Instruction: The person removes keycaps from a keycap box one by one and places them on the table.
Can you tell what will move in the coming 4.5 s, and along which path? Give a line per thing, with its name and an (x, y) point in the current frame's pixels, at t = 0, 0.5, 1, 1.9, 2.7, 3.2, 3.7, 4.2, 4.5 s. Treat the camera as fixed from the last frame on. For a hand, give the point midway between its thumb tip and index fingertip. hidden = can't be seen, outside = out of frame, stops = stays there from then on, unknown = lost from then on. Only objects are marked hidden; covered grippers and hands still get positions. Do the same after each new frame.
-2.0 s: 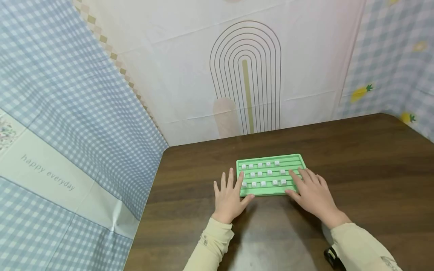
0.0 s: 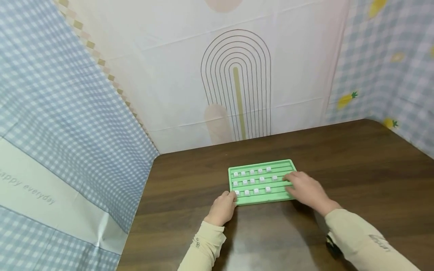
white keycap: (268, 189) (293, 185) (321, 181) (327, 189) stops
white keycap: (256, 190) (256, 190) (256, 190) (256, 190) (262, 188) (331, 179) (334, 183) (336, 188) (336, 188)
right hand: (286, 183) (267, 189) (321, 182) (264, 187) (263, 186) (329, 180) unknown

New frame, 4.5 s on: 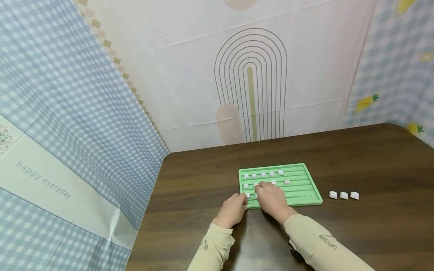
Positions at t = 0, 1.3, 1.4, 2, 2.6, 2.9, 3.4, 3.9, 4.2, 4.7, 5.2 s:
white keycap: (257, 196) hidden hidden (368, 197) stops
white keycap: (248, 196) (248, 196) (248, 196) (247, 194) (261, 188) (348, 180) (377, 197) stops
white keycap: (287, 182) (287, 182) (287, 182) (287, 182) (287, 182) (287, 182) (287, 182) (287, 182) (286, 182) (314, 174) hidden

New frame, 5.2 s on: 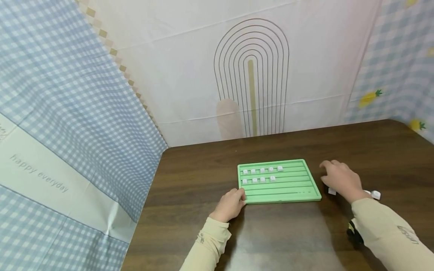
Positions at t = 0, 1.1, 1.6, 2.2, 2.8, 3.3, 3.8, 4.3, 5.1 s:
white keycap: (273, 178) (273, 178) (301, 179) (344, 180) stops
white keycap: (262, 179) (262, 179) (262, 179) (262, 179) (261, 180) (282, 172) (355, 177) stops
right hand: (316, 172) (274, 177) unknown

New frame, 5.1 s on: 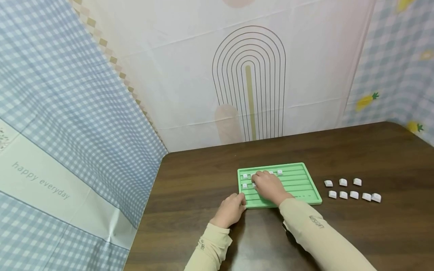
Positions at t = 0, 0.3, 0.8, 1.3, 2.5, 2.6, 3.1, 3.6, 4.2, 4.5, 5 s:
white keycap: (254, 184) (271, 174) hidden hidden (370, 185) stops
white keycap: (245, 186) (245, 186) (245, 186) (245, 186) (257, 179) (275, 174) (335, 178) (335, 180) stops
white keycap: (280, 172) (280, 172) (280, 172) (280, 172) (280, 172) (280, 172) (280, 172) (280, 172) (278, 172) (282, 169) (323, 174)
right hand: (255, 184) (274, 174) unknown

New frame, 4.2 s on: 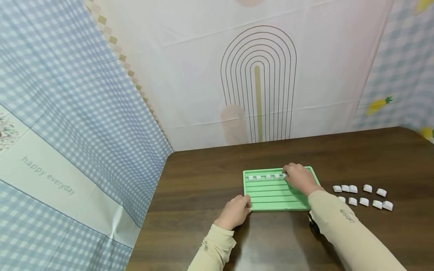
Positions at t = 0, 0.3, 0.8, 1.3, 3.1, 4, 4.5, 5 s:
white keycap: (285, 175) (289, 172) (332, 179) (328, 178) stops
right hand: (285, 176) (291, 172) (331, 178) (294, 170) (314, 167) (271, 172) unknown

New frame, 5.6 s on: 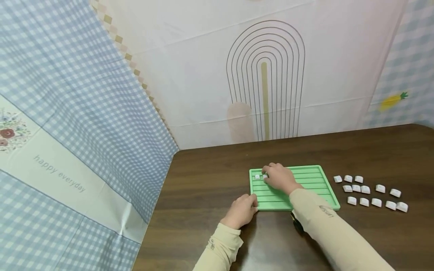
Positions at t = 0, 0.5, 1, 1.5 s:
white keycap: (265, 177) (274, 172) (366, 172) hidden
right hand: (265, 176) (277, 171) (366, 173) unknown

